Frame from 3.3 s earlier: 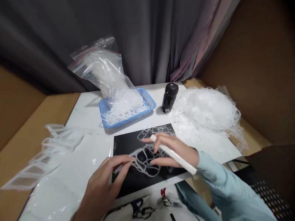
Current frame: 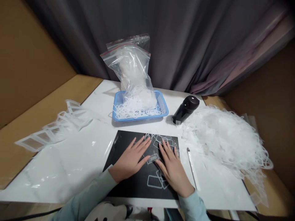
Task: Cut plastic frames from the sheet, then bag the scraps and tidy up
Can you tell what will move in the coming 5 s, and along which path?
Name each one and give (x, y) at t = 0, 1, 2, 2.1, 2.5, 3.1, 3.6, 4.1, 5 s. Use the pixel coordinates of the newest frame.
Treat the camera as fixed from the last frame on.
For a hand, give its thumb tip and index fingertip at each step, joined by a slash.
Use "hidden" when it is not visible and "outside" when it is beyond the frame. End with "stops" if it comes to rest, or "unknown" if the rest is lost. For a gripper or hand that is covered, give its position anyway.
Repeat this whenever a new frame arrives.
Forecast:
bunch of small white plastic frames: (159, 157) (163, 164) (161, 167) (160, 169) (153, 169) (152, 172) (152, 175) (148, 178) (141, 181)
left hand: (150, 157)/(154, 142) (151, 150)/(153, 139) (153, 143)/(152, 145) (151, 144)/(149, 147) (137, 173)/(137, 169) (134, 167)/(139, 156) (136, 171)/(137, 163) (137, 181)/(137, 177) (139, 193)/(148, 171)
right hand: (157, 161)/(158, 144) (174, 186)/(171, 181) (167, 171)/(160, 164) (167, 176)/(158, 170) (154, 199)/(151, 185) (162, 193)/(163, 178) (163, 188)/(170, 175) (161, 192)/(160, 184) (146, 194)/(145, 176)

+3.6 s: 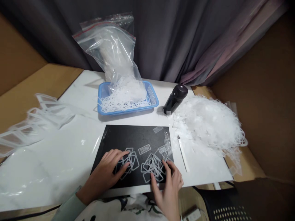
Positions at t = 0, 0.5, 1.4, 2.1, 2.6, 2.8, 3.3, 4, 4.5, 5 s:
bunch of small white plastic frames: (144, 165) (141, 168) (134, 171) (122, 177) (121, 128) (140, 92) (148, 98) hidden hidden hidden
single small white plastic frame: hidden hidden hidden hidden hidden hidden hidden (160, 114) (169, 109) (154, 100)
left hand: (127, 163)/(129, 156) (130, 172)/(130, 168) (133, 183)/(140, 161) (125, 168)/(120, 177) (129, 122)/(124, 132) (144, 86)/(141, 94) (153, 99)/(152, 95) (160, 117)/(160, 117) (164, 110)/(158, 116) (150, 96)/(148, 105)
right hand: (155, 175)/(162, 163) (153, 178)/(152, 171) (139, 182)/(137, 167) (155, 160)/(150, 162) (156, 161)/(151, 161) (154, 162)/(150, 163) (155, 161)/(150, 162) stops

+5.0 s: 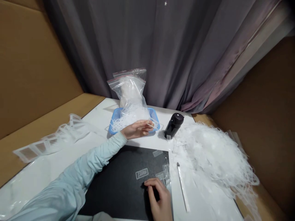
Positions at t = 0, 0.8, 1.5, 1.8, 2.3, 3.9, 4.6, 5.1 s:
translucent plastic sheet of frames: (54, 138) (54, 138) (47, 141) (64, 162) (129, 177) (127, 183) (133, 183) (138, 184)
left hand: (151, 121)/(149, 128) (101, 133)/(103, 128) (58, 137)/(59, 138) (77, 135)/(96, 136) unknown
right hand: (151, 186)/(145, 189) (171, 165)/(174, 150) (162, 168)/(163, 149) (117, 190)/(133, 154) (148, 173)/(148, 166) (191, 198)/(192, 195) (177, 193)/(184, 199) (191, 196)/(195, 190)

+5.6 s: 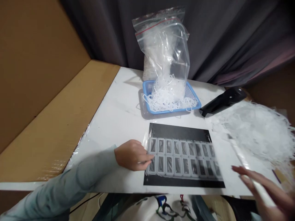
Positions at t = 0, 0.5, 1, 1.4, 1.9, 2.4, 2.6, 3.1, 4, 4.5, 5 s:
white craft knife: (256, 181) (173, 173) (174, 174) (174, 173) (171, 174) (188, 148) (207, 148) (184, 164) (185, 166) (179, 170) (201, 166)
left hand: (150, 158)/(152, 157) (150, 166)/(154, 160) (150, 165)/(153, 160) (149, 160)/(153, 155) (149, 158)/(153, 154) (147, 157)/(152, 155) (148, 159)/(153, 156) (153, 163)/(160, 155) (152, 162)/(160, 155) (152, 161)/(160, 155) (156, 169)/(164, 158)
right hand: (233, 181)/(230, 172) (173, 178)/(164, 168) (165, 170)/(158, 164) (165, 169)/(158, 162) (166, 166)/(156, 160) (183, 143)/(177, 133) (194, 143)/(191, 134) (174, 163)/(166, 158) (176, 166)/(166, 160) (174, 163)/(164, 154) (190, 161)/(184, 153)

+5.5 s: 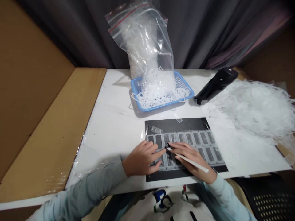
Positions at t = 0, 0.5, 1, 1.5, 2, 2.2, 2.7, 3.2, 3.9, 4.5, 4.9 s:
white craft knife: (187, 160) (188, 154) (208, 156) (198, 159) (198, 161) (193, 163) (198, 157) (184, 151) (213, 157) (207, 163) (208, 160)
left hand: (160, 160)/(165, 150) (160, 160)/(166, 150) (164, 163)/(171, 150) (167, 162)/(173, 149) (167, 161)/(173, 149) (166, 161)/(173, 149) (166, 162)/(173, 149) (167, 163)/(171, 151) (178, 161)/(183, 149) (177, 157)/(182, 149) (177, 157)/(182, 149)
right hand: (177, 157)/(170, 152) (181, 148)/(171, 142) (194, 151)/(186, 141) (187, 156)/(178, 149) (185, 158)/(177, 149) (186, 154)/(179, 143) (187, 151)/(178, 143) (176, 144)/(174, 148) (201, 149)/(192, 140) (195, 158)/(187, 151) (195, 157)/(186, 149)

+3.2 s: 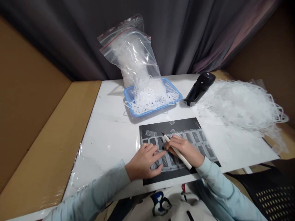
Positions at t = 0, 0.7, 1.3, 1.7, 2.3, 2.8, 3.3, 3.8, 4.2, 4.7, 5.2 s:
white craft knife: (177, 151) (204, 154) (198, 160) (199, 157) (211, 151) (189, 149) (213, 147) (208, 156) (204, 157) (238, 141) (214, 150)
left hand: (162, 164)/(166, 152) (173, 162)/(176, 150) (172, 158)/(176, 150) (172, 158)/(176, 150) (172, 158)/(177, 150) (171, 158)/(176, 150) (172, 158)/(177, 149) (179, 158)/(183, 148) stops
right hand: (170, 145)/(168, 149) (192, 147)/(184, 139) (188, 156)/(180, 151) (188, 155)/(179, 149) (196, 143)/(190, 136) (179, 145)/(179, 149) (201, 140)/(195, 131) (195, 153)/(187, 147) (194, 153)/(185, 149) (217, 133)/(212, 126) (201, 149)/(193, 144)

